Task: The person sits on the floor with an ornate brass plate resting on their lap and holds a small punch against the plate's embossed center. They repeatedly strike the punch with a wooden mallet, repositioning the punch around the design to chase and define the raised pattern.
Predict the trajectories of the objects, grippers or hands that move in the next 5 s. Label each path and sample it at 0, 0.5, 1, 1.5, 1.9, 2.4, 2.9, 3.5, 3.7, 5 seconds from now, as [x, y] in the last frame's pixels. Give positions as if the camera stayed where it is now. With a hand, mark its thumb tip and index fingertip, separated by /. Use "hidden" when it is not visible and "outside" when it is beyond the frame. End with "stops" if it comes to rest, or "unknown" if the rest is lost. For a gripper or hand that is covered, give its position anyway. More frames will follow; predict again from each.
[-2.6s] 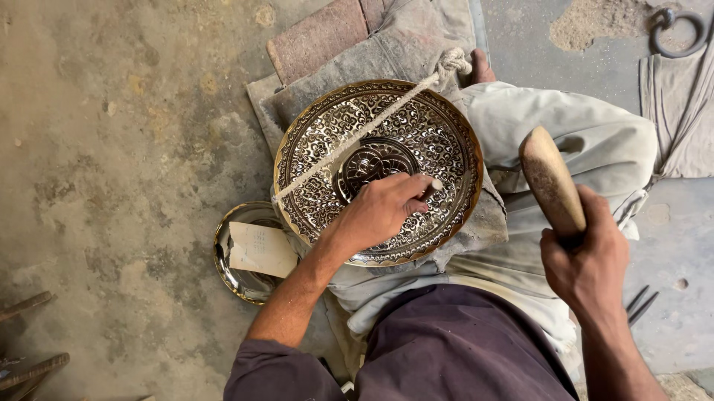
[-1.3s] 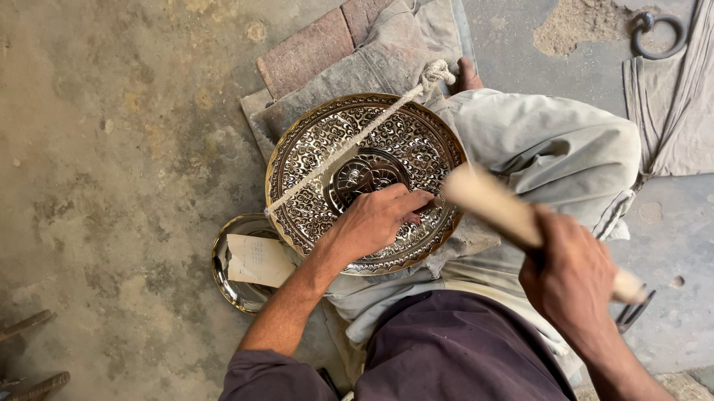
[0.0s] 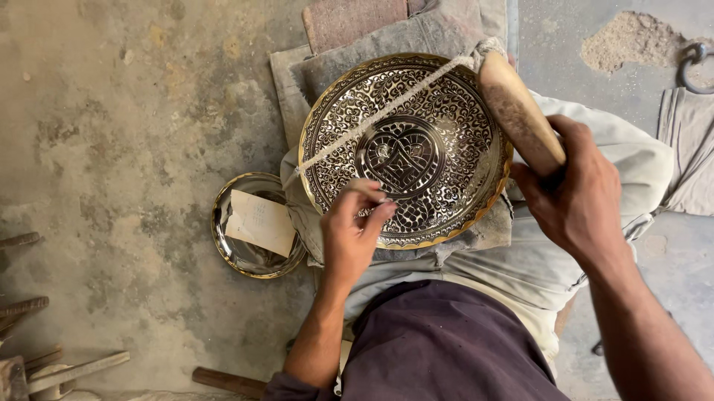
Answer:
long wooden mallet: [544, 154] [585, 160] [573, 141] [561, 144] [571, 151] [573, 168] [591, 186] [575, 166] [586, 170] [575, 181]
small metal punch: [374, 195] [418, 168] [424, 171] [423, 170] [423, 168] [425, 167] [427, 172] [420, 166] [424, 170] [433, 172]
left hand: [390, 204]/[379, 191] [438, 182]/[430, 164] [443, 182]/[433, 169] [441, 181]/[432, 169] [439, 181]/[432, 165] [439, 181]/[432, 168] [437, 181]/[433, 164] [434, 182]/[430, 161] [433, 184]/[432, 162] [435, 188]/[437, 166]
right hand: [516, 169]/[547, 121] [583, 177]/[572, 124] [573, 153]/[551, 105] [566, 163]/[556, 102] [574, 171]/[564, 108] [582, 179]/[562, 125] [585, 193]/[563, 141] [588, 188]/[573, 126] [583, 183]/[565, 122] [564, 187]/[550, 141]

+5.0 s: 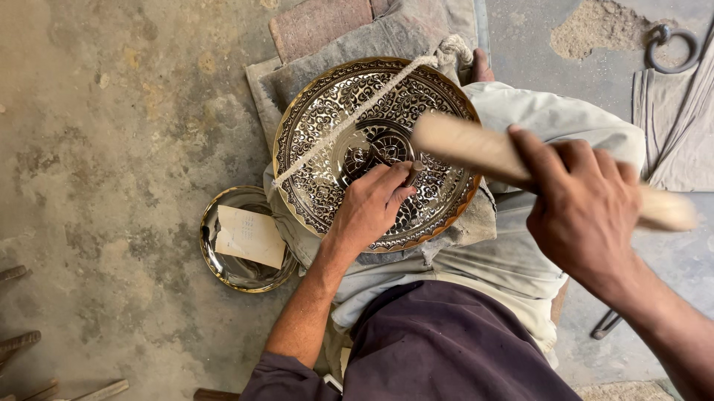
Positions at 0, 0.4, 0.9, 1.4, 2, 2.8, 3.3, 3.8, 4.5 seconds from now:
long wooden mallet: [549, 170] [558, 174] [540, 179] [556, 177] [517, 153] [528, 162] [526, 178] [517, 174] [538, 189]
small metal punch: [412, 174] [413, 173] [416, 170] [413, 174] [395, 175] [398, 176] stops
left hand: [415, 190]/[415, 167] [415, 191]/[417, 166] [414, 188]/[417, 164] [412, 186]/[413, 165] [403, 191]/[399, 167] [404, 192]/[401, 167] [402, 190]/[401, 164] [402, 191]/[405, 164] [403, 191]/[407, 166]
right hand: [539, 177]/[520, 133] [549, 181]/[519, 134] [548, 196]/[535, 140] [564, 178]/[535, 138] [517, 177]/[514, 114] [522, 180]/[514, 126] [516, 190]/[503, 131] [519, 186]/[508, 131] [535, 188]/[507, 146]

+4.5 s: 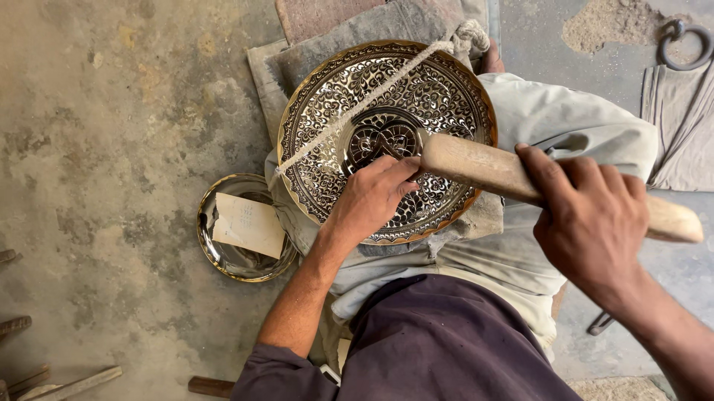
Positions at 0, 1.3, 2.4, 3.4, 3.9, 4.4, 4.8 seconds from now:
long wooden mallet: [560, 187] [533, 165] [539, 175] [533, 172] [553, 166] [517, 144] [502, 154]
small metal punch: [416, 174] [408, 172] [411, 173] [416, 171] [406, 170] [385, 176] [388, 175]
left hand: [417, 185]/[422, 160] [411, 189]/[409, 167] [409, 191]/[411, 169] [406, 190]/[413, 166] [405, 184]/[409, 161] [395, 192]/[388, 168] [395, 191]/[391, 165]
right hand: [556, 186]/[531, 143] [532, 177]/[525, 133] [532, 182]/[522, 142] [534, 183]/[520, 144] [553, 178]/[541, 141] [501, 165]/[502, 108] [509, 165]/[495, 118]

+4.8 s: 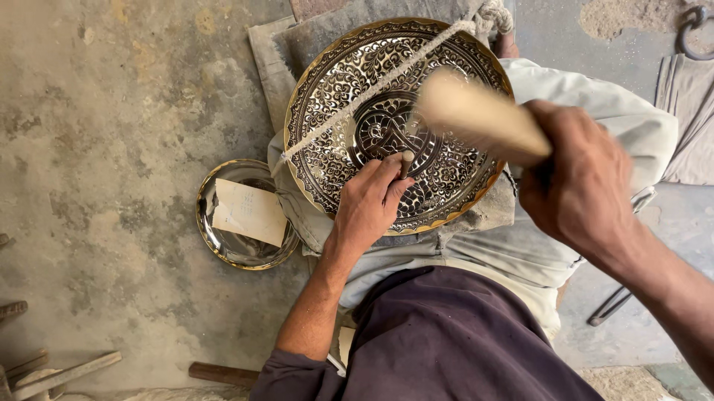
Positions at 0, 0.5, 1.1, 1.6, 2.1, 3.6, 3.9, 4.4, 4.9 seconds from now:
long wooden mallet: [530, 143] [555, 165] [556, 173] [535, 164] [548, 170] [516, 130] [478, 129] [518, 138] [527, 143]
small metal punch: [405, 164] [405, 171] [407, 171] [413, 164] [417, 163] [380, 176] stops
left hand: [411, 179]/[409, 153] [412, 181]/[412, 152] [413, 180]/[412, 152] [412, 182]/[412, 154] [410, 184]/[413, 157] [395, 183]/[383, 178] [395, 184]/[384, 175] [397, 183]/[386, 168] [397, 183]/[384, 174]
right hand: [536, 154]/[525, 105] [544, 169]/[535, 115] [541, 180]/[536, 126] [539, 177]/[530, 129] [540, 175]/[530, 137] [489, 143]/[466, 106] [498, 147]/[473, 108] [501, 142]/[479, 97] [501, 147]/[480, 115]

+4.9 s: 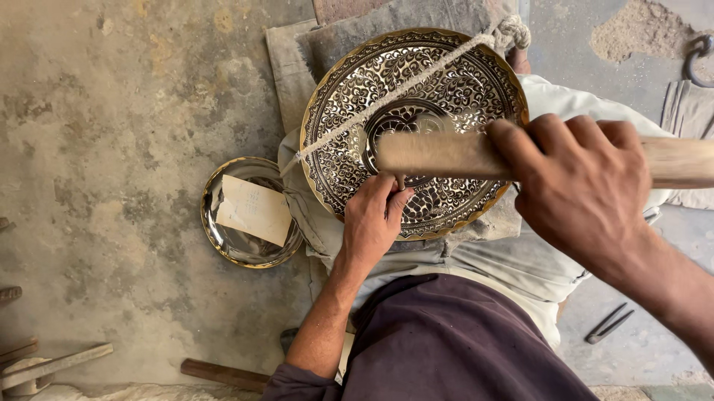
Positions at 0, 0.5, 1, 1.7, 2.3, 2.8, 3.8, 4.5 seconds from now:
long wooden mallet: [547, 158] [523, 152] [558, 175] [552, 161] [486, 145] [515, 150] [491, 152] [501, 146]
small metal punch: [399, 180] [402, 175] [403, 179] [386, 183] [383, 184] [387, 184] stops
left hand: [412, 190]/[399, 181] [412, 189]/[404, 173] [413, 189]/[405, 171] [402, 191]/[393, 184] [402, 192]/[387, 193] [404, 193]/[390, 190] [405, 195]/[391, 186] [406, 194]/[392, 182]
right hand: [520, 161]/[502, 128] [535, 167]/[517, 127] [540, 172]/[524, 140] [556, 172]/[544, 124] [495, 145]/[467, 115] [494, 154]/[480, 122] [509, 159]/[487, 129] [503, 161]/[494, 122]

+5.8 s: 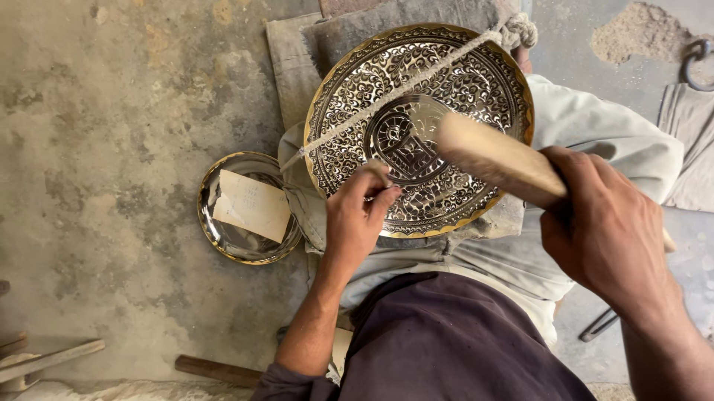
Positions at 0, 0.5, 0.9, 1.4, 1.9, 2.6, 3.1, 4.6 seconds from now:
long wooden mallet: [552, 186] [563, 185] [561, 189] [554, 187] [556, 191] [570, 207] [549, 196] [564, 199]
small metal punch: [379, 174] [424, 177] [425, 182] [427, 178] [429, 179] [427, 183] [430, 179] [441, 175]
left hand: [397, 189]/[387, 177] [423, 199]/[423, 169] [424, 201]/[425, 172] [423, 201]/[425, 173] [420, 201]/[425, 175] [419, 201]/[427, 174] [417, 197]/[426, 172] [428, 194]/[436, 168]
right hand: [553, 203]/[549, 153] [553, 202]/[562, 138] [549, 193]/[536, 135] [551, 199]/[536, 142] [549, 208]/[550, 145] [551, 210]/[546, 165] [551, 209]/[544, 160] [546, 209]/[556, 162]

